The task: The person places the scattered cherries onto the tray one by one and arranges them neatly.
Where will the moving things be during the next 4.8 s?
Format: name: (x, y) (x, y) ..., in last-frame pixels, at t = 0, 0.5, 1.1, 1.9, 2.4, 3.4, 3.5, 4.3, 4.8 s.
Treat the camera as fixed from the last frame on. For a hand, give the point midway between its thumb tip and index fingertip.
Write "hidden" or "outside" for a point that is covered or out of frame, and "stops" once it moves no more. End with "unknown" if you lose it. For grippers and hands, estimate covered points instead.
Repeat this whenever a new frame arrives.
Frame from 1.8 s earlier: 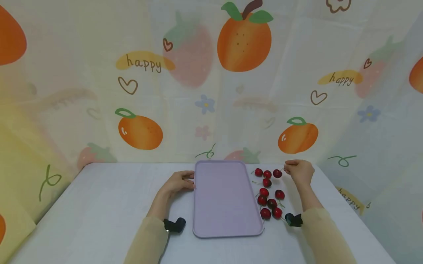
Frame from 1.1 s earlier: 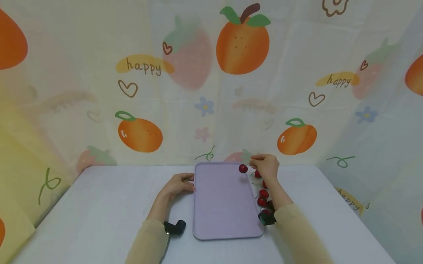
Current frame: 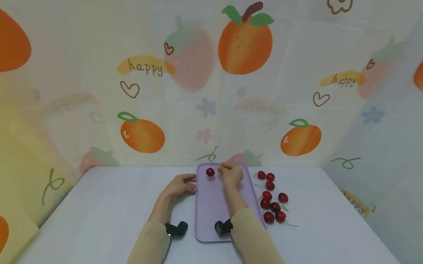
right hand: (216, 165) (214, 167) (214, 171) (212, 170) (215, 167) (249, 144) (255, 144) (277, 168) (279, 183)

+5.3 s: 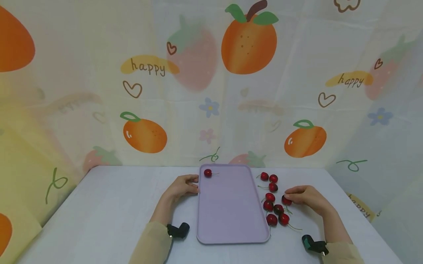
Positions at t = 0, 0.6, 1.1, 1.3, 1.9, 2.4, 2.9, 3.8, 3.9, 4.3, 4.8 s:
red cherry with stem: (287, 200) (286, 199) (286, 199) (287, 197) (284, 186) (274, 178) (261, 172) (234, 167) (232, 167) (222, 172) (213, 177)
right hand: (280, 194) (279, 197) (278, 197) (279, 195) (277, 184) (268, 175) (256, 169) (230, 164) (228, 164) (218, 169) (209, 174)

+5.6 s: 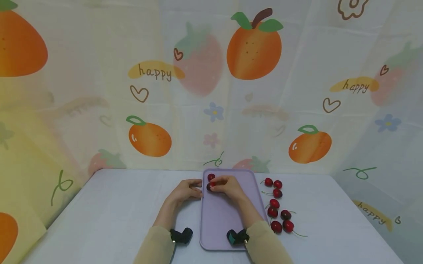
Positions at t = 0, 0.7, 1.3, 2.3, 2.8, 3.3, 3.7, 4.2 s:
right hand: (208, 184) (207, 186) (208, 184) (220, 170) (237, 163) (259, 169) (271, 180) (285, 190)

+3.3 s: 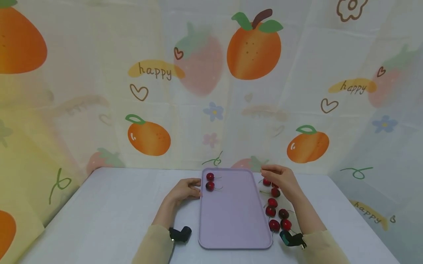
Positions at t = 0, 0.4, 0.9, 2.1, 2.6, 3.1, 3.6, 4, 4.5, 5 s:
red cherry with stem: (284, 214) (284, 214) (284, 214) (284, 214) (284, 214) (283, 214) (282, 212) (282, 204) (275, 194) (264, 185)
right hand: (257, 169) (269, 179) (284, 189) (283, 207) (282, 208) (282, 209) (282, 207) (283, 202) (277, 193) (266, 185)

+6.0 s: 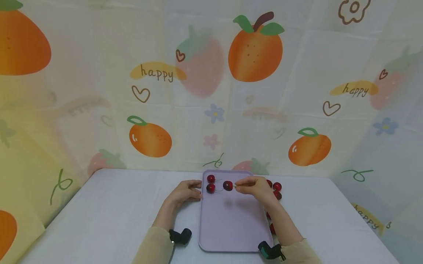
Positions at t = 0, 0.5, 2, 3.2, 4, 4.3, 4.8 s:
red cherry with stem: (228, 186) (215, 187) (210, 198) stops
right hand: (232, 186) (220, 186) (214, 196) (214, 195) (222, 186) (233, 184) (257, 183)

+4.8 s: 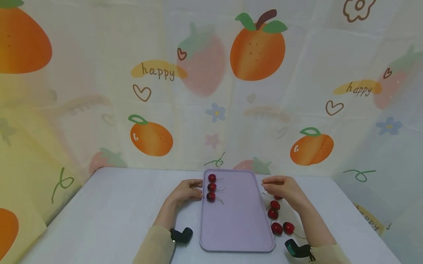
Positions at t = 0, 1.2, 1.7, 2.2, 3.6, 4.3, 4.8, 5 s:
red cherry with stem: (288, 228) (288, 228) (288, 228) (288, 228) (287, 222) (281, 214) (270, 208) (262, 207)
right hand: (259, 183) (295, 216) (297, 225) (296, 232) (296, 228) (290, 217) (280, 211) (273, 210)

